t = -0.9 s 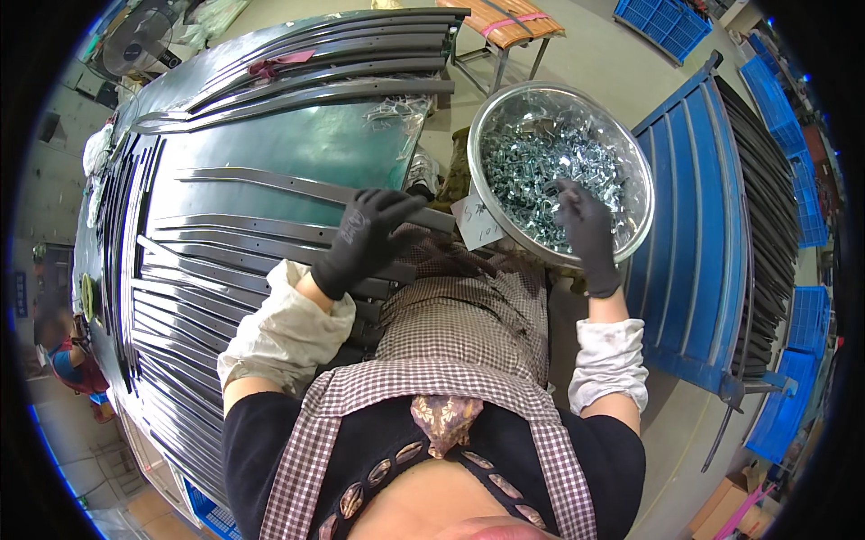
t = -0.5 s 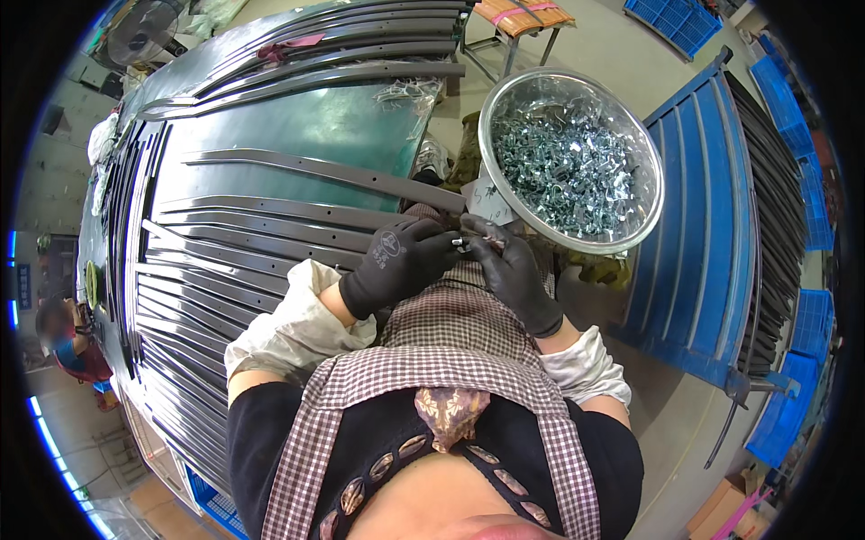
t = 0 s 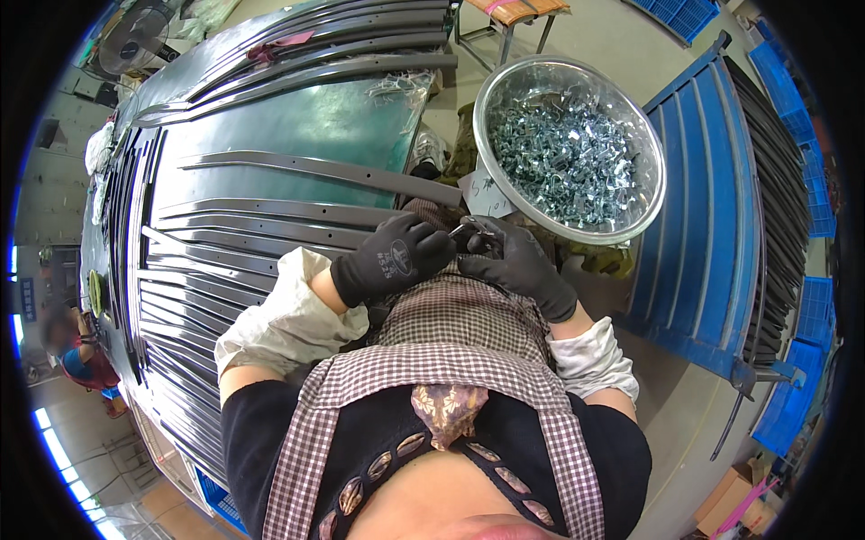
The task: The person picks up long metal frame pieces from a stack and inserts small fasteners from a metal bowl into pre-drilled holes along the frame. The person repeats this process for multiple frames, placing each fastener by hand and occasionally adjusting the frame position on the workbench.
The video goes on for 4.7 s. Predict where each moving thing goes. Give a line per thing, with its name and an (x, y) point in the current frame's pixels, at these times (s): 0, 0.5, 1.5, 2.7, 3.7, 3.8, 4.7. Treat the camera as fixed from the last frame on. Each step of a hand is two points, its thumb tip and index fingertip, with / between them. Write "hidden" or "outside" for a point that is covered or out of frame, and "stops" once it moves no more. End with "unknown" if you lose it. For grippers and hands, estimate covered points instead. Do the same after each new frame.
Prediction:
long dark curved metal frame piece: (319, 166) (319, 166) (320, 170) (282, 183) (267, 194) stops
long dark curved metal frame piece: (304, 73) (304, 73) (304, 73) (304, 73) (315, 111) (316, 121) (324, 141)
small silver fasteners: hidden hidden hidden hidden (568, 159) (582, 164) (471, 249)
left hand: (435, 265)/(448, 248) (429, 253)/(448, 234) (417, 204)/(422, 184) (382, 190)/(386, 179) (389, 128)/(391, 108) (390, 138)/(393, 117) (447, 260)/(455, 238)
right hand: (459, 267)/(460, 234) (465, 265)/(463, 233) (489, 228)/(489, 215) (544, 191)/(550, 181) (577, 165)/(589, 171) (570, 166)/(579, 174) (457, 263)/(458, 244)

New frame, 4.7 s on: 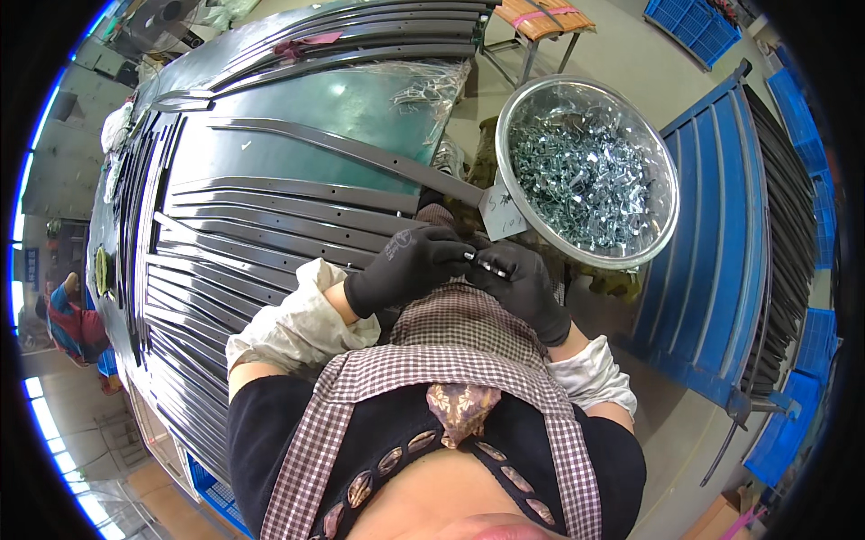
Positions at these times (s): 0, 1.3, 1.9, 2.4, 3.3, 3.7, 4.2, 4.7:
long dark curved metal frame piece: (349, 146) (348, 160) (345, 161) (342, 163) (294, 174) (292, 206) (286, 195) (308, 178)
small silver fasteners: (485, 265) (477, 227) hidden hidden hidden hidden hidden hidden
left hand: (461, 273)/(471, 253) (422, 205)/(429, 190) (422, 202)/(429, 186) (418, 202)/(428, 186) (396, 178)/(386, 177) (369, 197)/(356, 199) (373, 187)/(361, 186) (380, 161)/(366, 171)
right hand: (470, 278)/(473, 259) (479, 238)/(479, 212) (498, 248)/(501, 242) (480, 239)/(486, 236) (576, 270)/(583, 246) (564, 315)/(572, 293) (529, 311)/(529, 296) (524, 289)/(524, 275)

